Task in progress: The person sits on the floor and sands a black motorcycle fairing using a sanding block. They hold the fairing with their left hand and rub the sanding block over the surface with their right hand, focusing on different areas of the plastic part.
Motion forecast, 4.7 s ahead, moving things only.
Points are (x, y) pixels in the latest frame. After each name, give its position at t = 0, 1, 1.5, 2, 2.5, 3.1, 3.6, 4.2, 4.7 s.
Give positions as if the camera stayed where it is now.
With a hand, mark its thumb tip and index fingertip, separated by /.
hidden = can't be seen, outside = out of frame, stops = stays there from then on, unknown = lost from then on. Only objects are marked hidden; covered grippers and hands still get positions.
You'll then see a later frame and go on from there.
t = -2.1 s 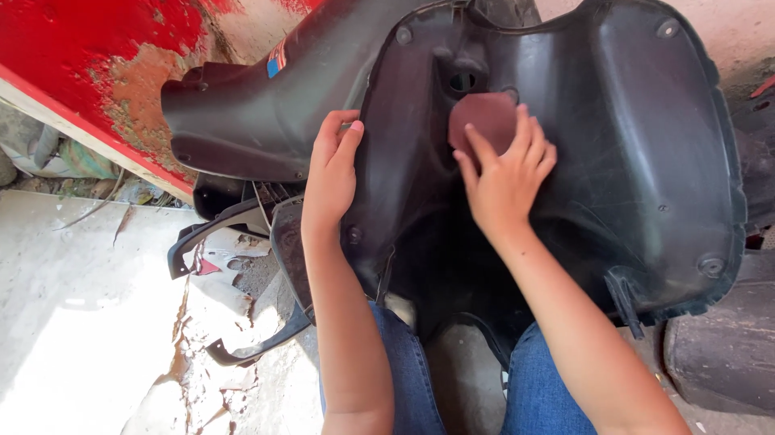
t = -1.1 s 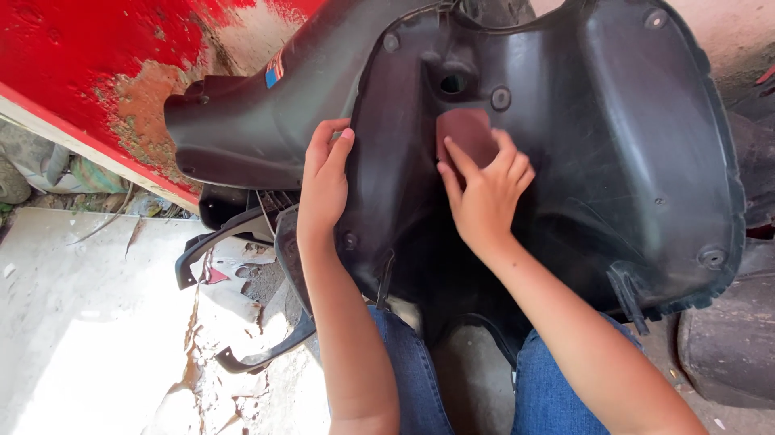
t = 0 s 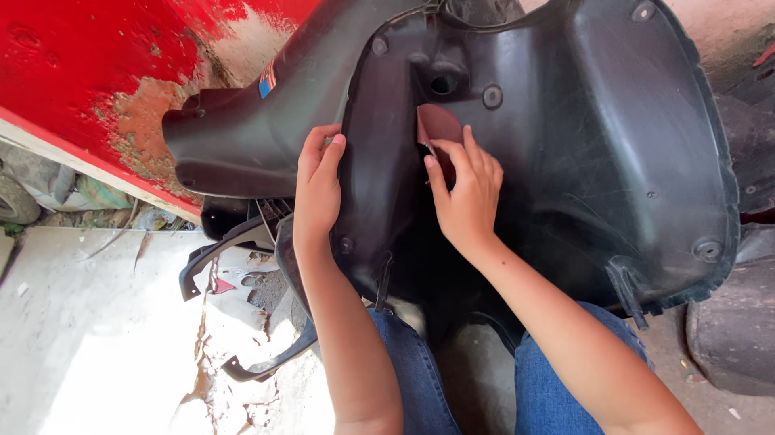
reddish-brown sandpaper: (442, 137) (452, 139) (464, 133) (466, 135) (457, 136) (484, 138) (478, 146) (474, 156) (472, 157)
right hand: (428, 162)/(437, 145) (452, 173)/(447, 133) (464, 163)/(443, 123) (462, 161)/(451, 132) (459, 171)/(446, 126) (470, 166)/(459, 132) (470, 174)/(458, 138) (471, 190)/(458, 151) (472, 184)/(457, 149)

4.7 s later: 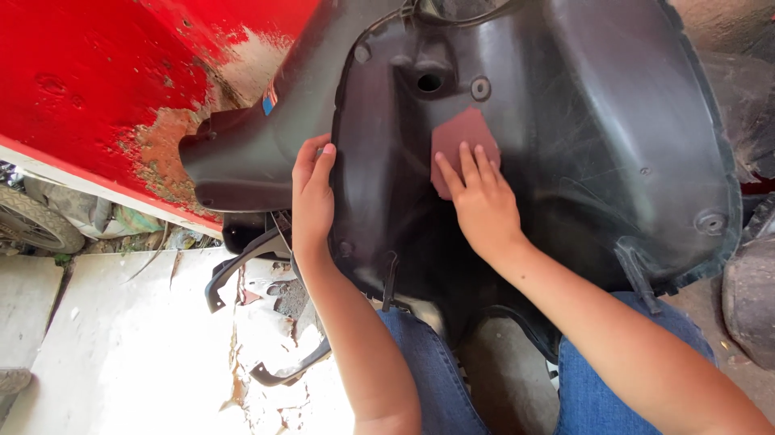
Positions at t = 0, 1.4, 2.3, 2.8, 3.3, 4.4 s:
reddish-brown sandpaper: (464, 152) (468, 128) (490, 140) (461, 168) (468, 129) (467, 173)
right hand: (468, 179)/(448, 145) (468, 163)/(443, 130) (485, 181)/(468, 142) (470, 193)/(452, 153) (471, 170)/(442, 134) (475, 200)/(461, 158)

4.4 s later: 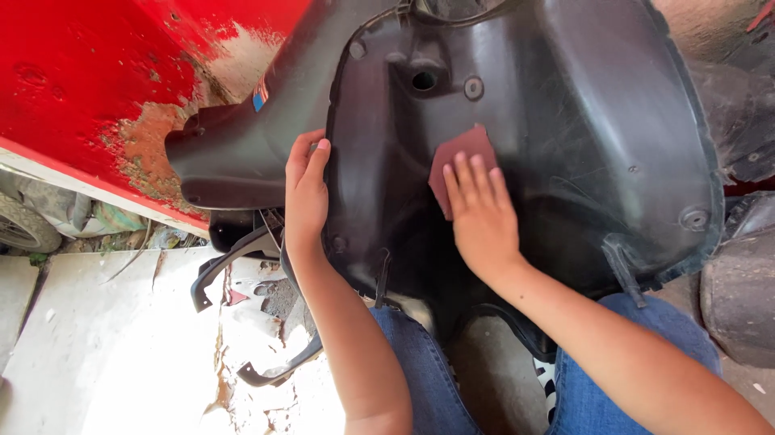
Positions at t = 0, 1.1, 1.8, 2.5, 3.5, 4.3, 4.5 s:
black motorcycle leg-shield fairing: (507, 163) (512, 156) (515, 161) (511, 160) (519, 159) (514, 183) (506, 179)
reddish-brown sandpaper: (463, 170) (428, 180) (456, 159) (451, 159) (477, 120) (728, 29) (746, 34)
left hand: (324, 141)/(331, 133) (326, 139)/(332, 130) (329, 140)/(336, 131) (328, 139)/(333, 129) (342, 148)/(339, 137) (354, 168)/(353, 168) (353, 192)/(337, 192)
right hand: (470, 197)/(457, 155) (437, 213)/(435, 163) (456, 199)/(453, 150) (460, 193)/(454, 146) (502, 152)/(485, 109) (751, 33)/(757, 27) outside

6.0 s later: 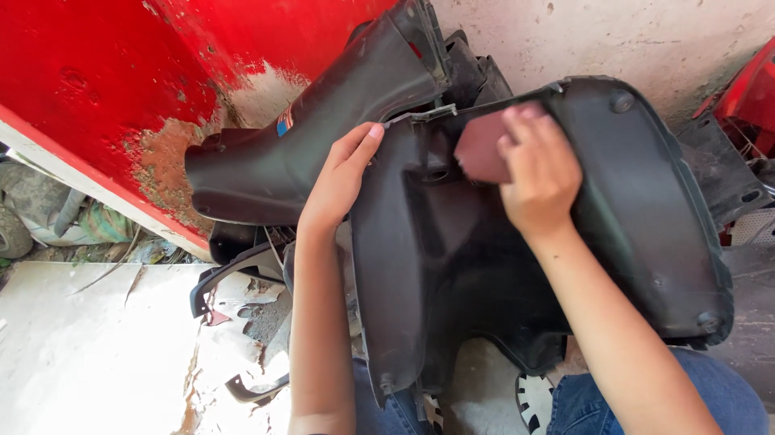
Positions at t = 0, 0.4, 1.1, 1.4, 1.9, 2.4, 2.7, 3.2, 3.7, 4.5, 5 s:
black motorcycle leg-shield fairing: (521, 236) (506, 228) (521, 225) stops
reddish-brown sandpaper: (494, 145) (477, 164) (451, 150) (450, 151) (459, 149) (456, 150) (455, 150) (456, 151) (452, 154) (469, 145) (454, 158)
right hand: (513, 139)/(516, 140) (463, 209)/(469, 166) (466, 195)/(459, 142) (466, 194)/(459, 141) (464, 192)/(464, 140) (471, 182)/(460, 137) (473, 186)/(455, 138) (469, 184)/(455, 139) (485, 180)/(460, 138) (492, 175)/(469, 132) (484, 189)/(455, 148)

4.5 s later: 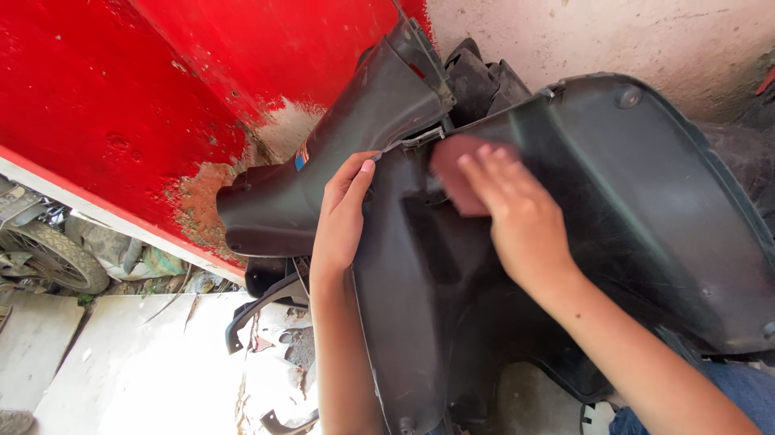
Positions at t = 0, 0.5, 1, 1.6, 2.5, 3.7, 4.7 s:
reddish-brown sandpaper: (469, 173) (453, 189) (466, 182) (458, 194) (490, 182) (471, 186) (498, 188)
right hand: (499, 202)/(466, 159) (490, 219)/(452, 178) (499, 204)/(476, 161) (505, 225)/(470, 176) (505, 210)/(486, 186) (493, 214)/(474, 183) (489, 223)/(479, 184)

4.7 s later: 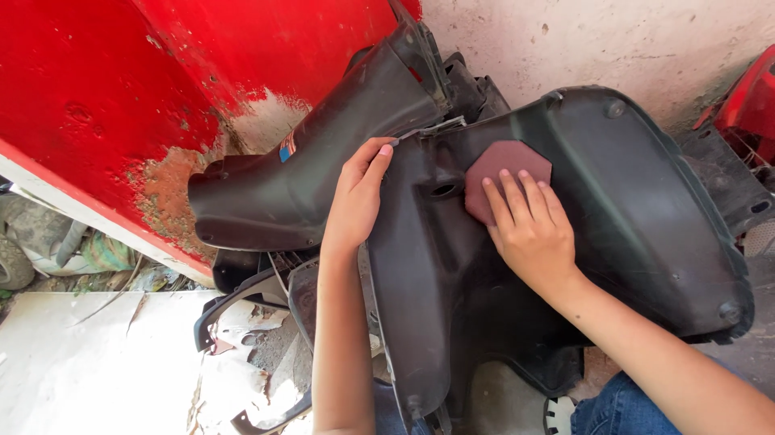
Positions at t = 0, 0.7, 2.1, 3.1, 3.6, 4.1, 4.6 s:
reddish-brown sandpaper: (507, 181) (505, 176) (512, 160) (578, 228) (619, 215) (658, 238) (660, 226)
left hand: (389, 149)/(399, 147) (390, 147)/(400, 148) (394, 144)/(405, 143) (401, 146)/(415, 146) (399, 144)/(414, 141) stops
right hand: (495, 214)/(491, 176) (508, 201)/(489, 170) (518, 198)/(501, 160) (592, 270)/(568, 225) (604, 271)/(598, 222) (619, 261)/(647, 220) (616, 249)/(648, 207)

